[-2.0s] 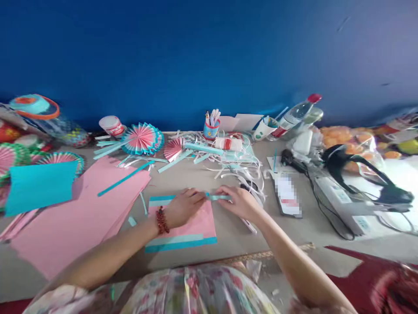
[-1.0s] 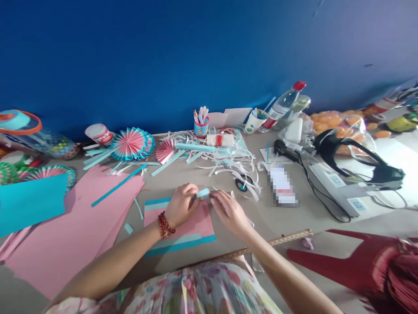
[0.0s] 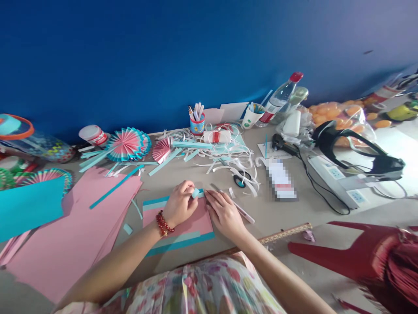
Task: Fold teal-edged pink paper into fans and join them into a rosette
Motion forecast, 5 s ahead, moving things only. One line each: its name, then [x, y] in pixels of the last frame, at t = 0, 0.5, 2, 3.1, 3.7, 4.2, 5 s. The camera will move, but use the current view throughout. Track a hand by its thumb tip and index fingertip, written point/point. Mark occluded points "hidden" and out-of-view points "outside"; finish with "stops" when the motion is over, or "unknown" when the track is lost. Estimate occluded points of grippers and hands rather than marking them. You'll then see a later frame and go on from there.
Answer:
light blue paper strip: [197, 193] [197, 193] [199, 196] [229, 196] [214, 213] [199, 220] [203, 223]
left hand: [194, 197]/[196, 196] [193, 198]/[197, 196] [199, 201]/[202, 196] [197, 201]/[204, 190] [200, 214]/[198, 218] [195, 218]/[194, 222] [189, 231]/[196, 223]
right hand: [210, 206]/[202, 193] [207, 207]/[202, 194] [196, 204]/[197, 180] [233, 193]/[233, 193] [218, 212]/[214, 211] [202, 217]/[200, 210] [210, 221]/[205, 219]

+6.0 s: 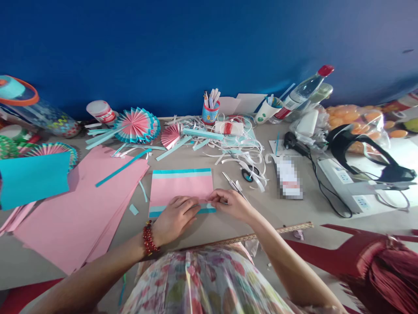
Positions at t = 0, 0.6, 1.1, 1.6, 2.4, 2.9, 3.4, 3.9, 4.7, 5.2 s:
light blue paper strip: [209, 206] [210, 205] [215, 205] [214, 205] [223, 204] [209, 205] stops
left hand: [194, 216]/[202, 207] [194, 215]/[205, 207] [192, 216]/[205, 207] [193, 215]/[205, 208] [206, 222]/[215, 207] [209, 211]/[215, 205] [206, 205]/[203, 212] stops
right hand: [213, 203]/[207, 201] [214, 203]/[210, 201] [222, 202]/[218, 199] [222, 202]/[219, 202] [223, 204]/[220, 199] [218, 214]/[214, 200] [223, 214]/[215, 203] [221, 218]/[215, 204] [216, 219]/[213, 204] [228, 209]/[224, 194]

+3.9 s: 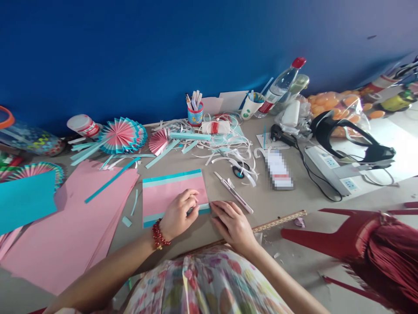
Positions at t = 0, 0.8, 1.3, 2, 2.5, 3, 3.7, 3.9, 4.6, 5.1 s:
pink paper sheet with teal edges: [174, 196] [174, 196] [174, 196] [174, 196] [174, 196] [174, 196] [168, 215] [163, 218] [166, 202] [179, 207]
light blue paper strip: [202, 207] [202, 207] [203, 207] [218, 204] [224, 206] hidden hidden hidden hidden hidden
left hand: [196, 205]/[197, 211] [195, 205]/[196, 211] [198, 206]/[196, 212] [203, 213]/[209, 205] [203, 215]/[210, 206] [202, 223]/[210, 215] [172, 199]/[171, 181] [177, 198]/[176, 178] [123, 210]/[133, 184] [156, 227]/[169, 226]
right hand: [215, 218]/[208, 205] [211, 220]/[207, 206] [222, 209]/[215, 194] [222, 201]/[219, 199] [230, 205]/[227, 205] [231, 142]/[235, 128] [204, 203]/[191, 204] [201, 218]/[184, 220] [226, 188]/[225, 184] [216, 225]/[209, 220]

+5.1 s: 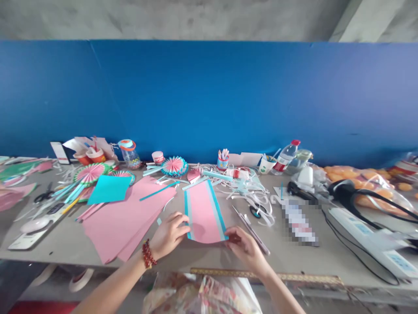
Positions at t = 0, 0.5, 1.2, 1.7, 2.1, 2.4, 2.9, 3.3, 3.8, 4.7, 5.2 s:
curled white paper scrap: [275, 200] [275, 200] [275, 200] [275, 200] [275, 200] [275, 200] [273, 169] hidden hidden hidden hidden
left hand: [182, 229]/[191, 232] [179, 233]/[189, 234] [187, 238]/[188, 244] [186, 233]/[189, 238] [188, 235]/[191, 239] [187, 237]/[190, 241] [190, 234]/[190, 239] [189, 236]/[188, 241] [188, 232]/[188, 236] [185, 230]/[186, 233] [185, 231]/[185, 234]
right hand: [230, 243]/[225, 238] [215, 247]/[213, 239] [219, 243]/[216, 244] [221, 236]/[220, 240] [222, 236]/[221, 241] [231, 231]/[229, 228] [273, 173]/[275, 166] [218, 238]/[216, 228] [221, 236]/[221, 240] [222, 232]/[225, 236] [223, 233]/[226, 236]

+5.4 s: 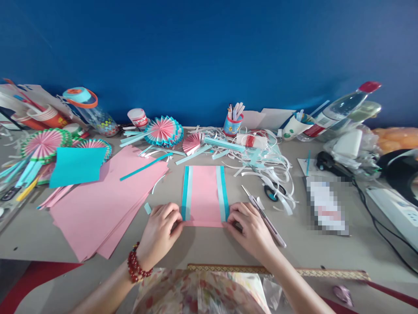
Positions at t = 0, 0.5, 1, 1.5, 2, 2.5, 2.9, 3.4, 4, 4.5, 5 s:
left hand: [180, 220]/[180, 223] [179, 220]/[180, 223] [179, 219]/[179, 224] [179, 220]/[179, 224] [178, 220]/[178, 224] [178, 219]/[180, 224] [178, 219]/[180, 223] [178, 219]/[179, 224] [178, 219]/[179, 224] [179, 219]/[178, 224] [197, 147]/[197, 144]

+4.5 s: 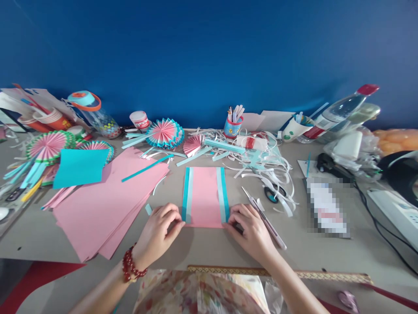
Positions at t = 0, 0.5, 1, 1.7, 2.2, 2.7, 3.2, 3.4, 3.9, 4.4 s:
small pleated pink paper fan: [193, 145] [196, 142] [205, 153] [210, 198] [209, 194] [208, 193] [209, 192] [209, 193] [191, 171] [183, 176]
left hand: [179, 220]/[179, 224] [197, 148]/[197, 146] [190, 165]/[199, 164] [200, 195]/[198, 177] [193, 191]/[195, 186] [193, 189]/[195, 183] [193, 188]/[195, 184] [193, 188]/[194, 183] [186, 167]/[182, 151] [190, 228]/[189, 231]
right hand: [228, 222]/[231, 226] [225, 224]/[231, 227] [233, 220]/[233, 218] [218, 199]/[220, 192] [223, 201]/[223, 197] [222, 200]/[221, 194] [222, 198]/[220, 190] [222, 198]/[220, 190] [225, 191]/[228, 175] [215, 231]/[212, 228]

